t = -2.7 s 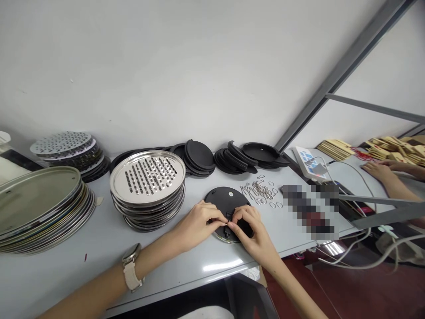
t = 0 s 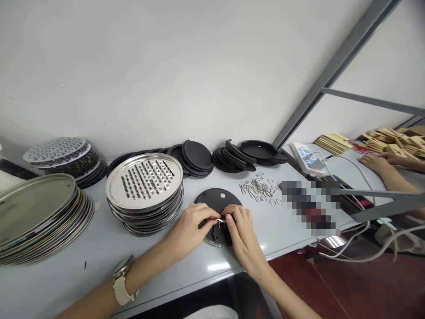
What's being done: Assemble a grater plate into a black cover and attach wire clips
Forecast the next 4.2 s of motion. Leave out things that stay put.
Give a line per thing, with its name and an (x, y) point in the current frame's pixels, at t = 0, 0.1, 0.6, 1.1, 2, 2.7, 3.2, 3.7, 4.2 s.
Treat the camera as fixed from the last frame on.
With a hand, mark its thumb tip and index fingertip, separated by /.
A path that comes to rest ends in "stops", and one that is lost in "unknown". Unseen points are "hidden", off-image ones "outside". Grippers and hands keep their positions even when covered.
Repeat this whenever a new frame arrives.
small metal wire clip: (221, 221) (220, 220) (218, 214) (219, 207) (218, 219) stops
left hand: (215, 219)/(222, 220) (212, 218)/(221, 215) (216, 214)/(218, 208) (221, 222)/(218, 210) (217, 216)/(218, 214) (220, 220)/(217, 223) stops
right hand: (228, 217)/(222, 219) (221, 223)/(217, 221) (224, 220)/(217, 219) (222, 211)/(221, 212) (222, 227)/(221, 221) (222, 228)/(219, 226) (220, 226)/(219, 229) stops

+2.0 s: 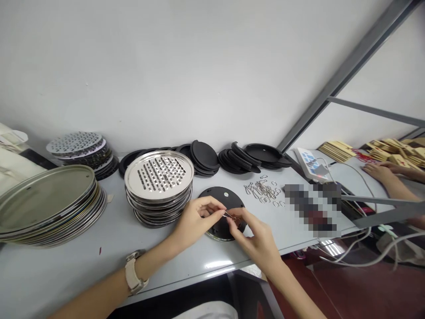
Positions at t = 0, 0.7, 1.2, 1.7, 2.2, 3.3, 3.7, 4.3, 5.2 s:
small metal wire clip: (226, 214) (224, 218) (223, 217) (223, 217) (224, 217) (226, 220) (212, 222) (212, 222) (217, 220)
left hand: (226, 212)/(227, 210) (228, 215)/(224, 219) (226, 214)/(223, 217) (226, 214)/(223, 215) (228, 215)/(223, 218) (218, 246)/(215, 209) (224, 243)/(209, 202) (222, 241)/(207, 203) (213, 221)/(222, 211)
right hand: (230, 222)/(228, 217) (229, 224)/(226, 221) (227, 222)/(226, 225) (228, 224)/(227, 224) (229, 224)/(228, 227) (236, 225)/(229, 224) (223, 225)/(213, 223) (226, 233)/(213, 225) (230, 230)/(215, 227)

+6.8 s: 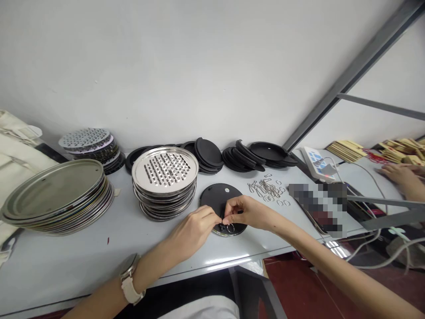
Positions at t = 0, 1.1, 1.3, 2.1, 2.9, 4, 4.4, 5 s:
small metal wire clip: (228, 227) (227, 227) (228, 230) (228, 228) (228, 227) (228, 222) (226, 217) (225, 215)
left hand: (214, 222)/(223, 226) (214, 218)/(222, 227) (217, 219)/(223, 224) (215, 219)/(219, 226) (213, 220)/(219, 231) (216, 217)/(220, 222) (216, 214)/(221, 218) (218, 214)/(223, 218)
right hand: (222, 222)/(226, 222) (223, 221)/(231, 221) (222, 223)/(230, 223) (222, 225)/(229, 224) (224, 223)/(232, 221) (224, 218)/(230, 221) (230, 217)/(232, 223) (232, 214)/(235, 223)

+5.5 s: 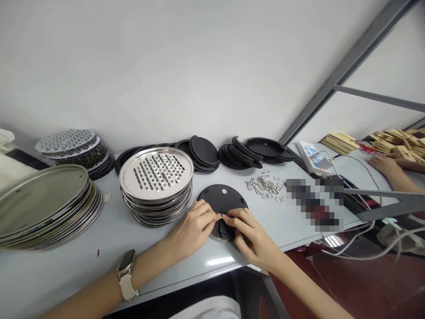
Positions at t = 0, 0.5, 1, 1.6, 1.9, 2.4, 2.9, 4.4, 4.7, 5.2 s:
small metal wire clip: (222, 216) (222, 216) (225, 224) (222, 230) (221, 230) (221, 230) (222, 230) (226, 228) stops
left hand: (216, 217)/(219, 224) (215, 219)/(219, 223) (216, 221)/(221, 222) (216, 229)/(222, 232) (215, 229)/(220, 235) (213, 230)/(221, 236) (213, 227)/(221, 237) (218, 231)/(226, 235) (217, 228)/(222, 235) (218, 219)/(222, 231)
right hand: (235, 230)/(222, 225) (236, 229)/(224, 222) (234, 227)/(225, 221) (230, 244)/(225, 227) (229, 245)/(223, 228) (230, 245)/(223, 230) (231, 243)/(223, 228) (234, 241)/(226, 229) stops

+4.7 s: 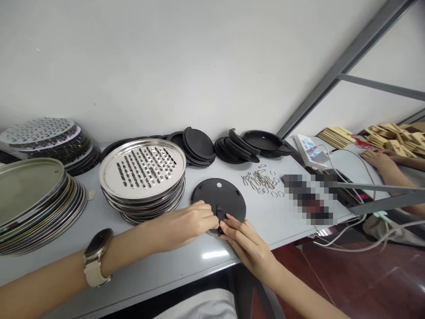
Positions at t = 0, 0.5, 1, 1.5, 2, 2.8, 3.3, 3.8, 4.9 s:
round black cover with grater plate: (218, 207) (218, 207) (218, 207) (218, 207) (218, 207) (218, 207) (218, 207) (218, 207) (224, 217)
small metal wire clip: (220, 226) (218, 225) (218, 223) (219, 223) (219, 225) (219, 222) (219, 220) (221, 222) (238, 206)
left hand: (210, 226)/(216, 234) (211, 217)/(215, 229) (210, 217)/(217, 225) (207, 219)/(216, 230) (213, 221)/(216, 235) (223, 221)/(214, 233) (224, 218)/(215, 229) (211, 221)/(215, 224) (233, 263)/(225, 219)
right hand: (228, 238)/(220, 226) (227, 238)/(220, 225) (227, 238)/(220, 227) (227, 236)/(221, 228) (228, 238)/(219, 227) (228, 238)/(219, 226) (228, 238)/(221, 222) (227, 226)/(226, 226) (240, 203)/(240, 209)

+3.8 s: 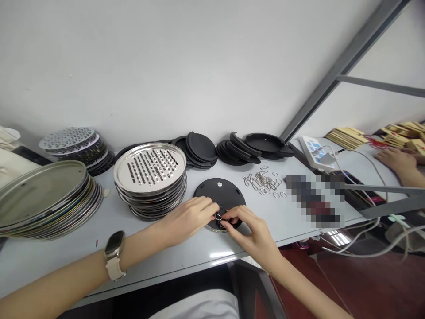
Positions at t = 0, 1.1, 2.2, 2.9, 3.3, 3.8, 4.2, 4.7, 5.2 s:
round black cover with grater plate: (219, 206) (224, 215) (217, 221) stops
small metal wire clip: (220, 218) (237, 204) (215, 191) (215, 191) (218, 194) (223, 196) stops
left hand: (210, 217)/(214, 221) (231, 257)/(224, 216) (244, 259)/(231, 211) (209, 209)/(212, 193) (207, 195)/(215, 199) (212, 192)/(217, 195) stops
right hand: (225, 223)/(224, 222) (238, 201)/(239, 207) (221, 193)/(214, 194) (223, 196)/(216, 196) (223, 193)/(221, 197) (217, 194)/(223, 190) stops

